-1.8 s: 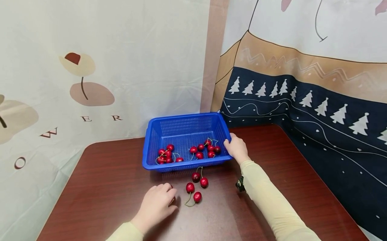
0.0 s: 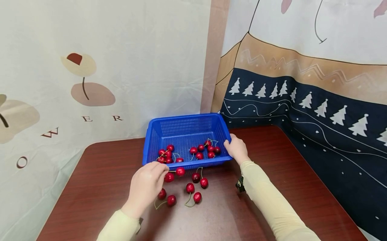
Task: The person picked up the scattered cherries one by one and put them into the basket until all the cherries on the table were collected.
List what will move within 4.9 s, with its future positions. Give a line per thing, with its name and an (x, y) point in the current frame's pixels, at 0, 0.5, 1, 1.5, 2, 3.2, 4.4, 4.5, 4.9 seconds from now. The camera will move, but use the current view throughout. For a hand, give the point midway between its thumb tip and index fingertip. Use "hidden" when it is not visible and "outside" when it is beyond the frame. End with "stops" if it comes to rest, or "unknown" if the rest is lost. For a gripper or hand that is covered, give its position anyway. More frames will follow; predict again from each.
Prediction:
pair of red cherries: (175, 174) (181, 159) (184, 155) (186, 159) (188, 160) hidden hidden hidden hidden
left hand: (161, 171) (167, 156) (173, 151) (177, 154) (178, 157) (163, 162) (156, 197) (156, 201) (154, 209)

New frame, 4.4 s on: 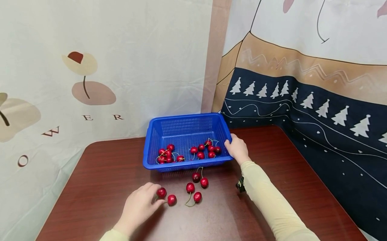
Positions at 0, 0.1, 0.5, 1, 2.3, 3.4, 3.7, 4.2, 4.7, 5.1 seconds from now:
pair of red cherries: (167, 196) (167, 196) (167, 196) (167, 197) (174, 178) (176, 147) (177, 149) (178, 150) (178, 153) (180, 154)
left hand: (156, 197) (156, 201) (154, 208) (153, 207) (157, 181) (163, 151) (164, 153) (167, 153) (167, 153) (168, 150)

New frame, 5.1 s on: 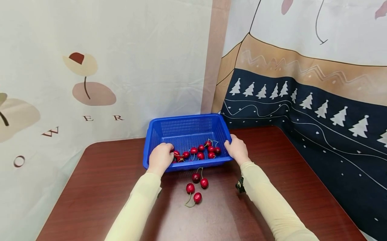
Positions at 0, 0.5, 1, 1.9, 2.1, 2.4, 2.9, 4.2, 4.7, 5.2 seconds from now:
pair of red cherries: (194, 194) (194, 194) (194, 194) (194, 194) (194, 194) (194, 194) (195, 192) (189, 174) (176, 149) (172, 151)
left hand: (168, 151) (173, 151) (183, 164) (181, 201) (181, 205) (182, 206) (184, 203) (180, 168) (168, 144) (166, 147)

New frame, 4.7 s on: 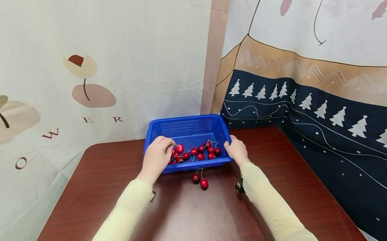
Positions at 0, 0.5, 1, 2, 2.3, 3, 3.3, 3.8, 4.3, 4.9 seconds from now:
pair of red cherries: (176, 150) (172, 153) (172, 153) (167, 153) stops
pair of red cherries, one darker: (200, 181) (200, 181) (200, 181) (200, 181) (200, 181) hidden hidden hidden (204, 184) (203, 165)
left hand: (168, 145) (165, 149) (166, 149) (178, 148) (195, 158) (205, 177) (203, 177) (198, 180) (197, 180) (194, 161)

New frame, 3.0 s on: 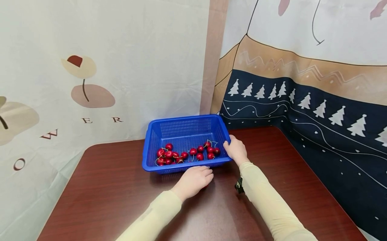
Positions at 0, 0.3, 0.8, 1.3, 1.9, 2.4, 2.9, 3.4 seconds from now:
pair of red cherries, one darker: hidden hidden hidden (203, 184) (203, 164) (185, 148) (180, 152) (179, 153)
left hand: (205, 177) (203, 177) (198, 180) (196, 180) (193, 161) (176, 148) (171, 152) (170, 153)

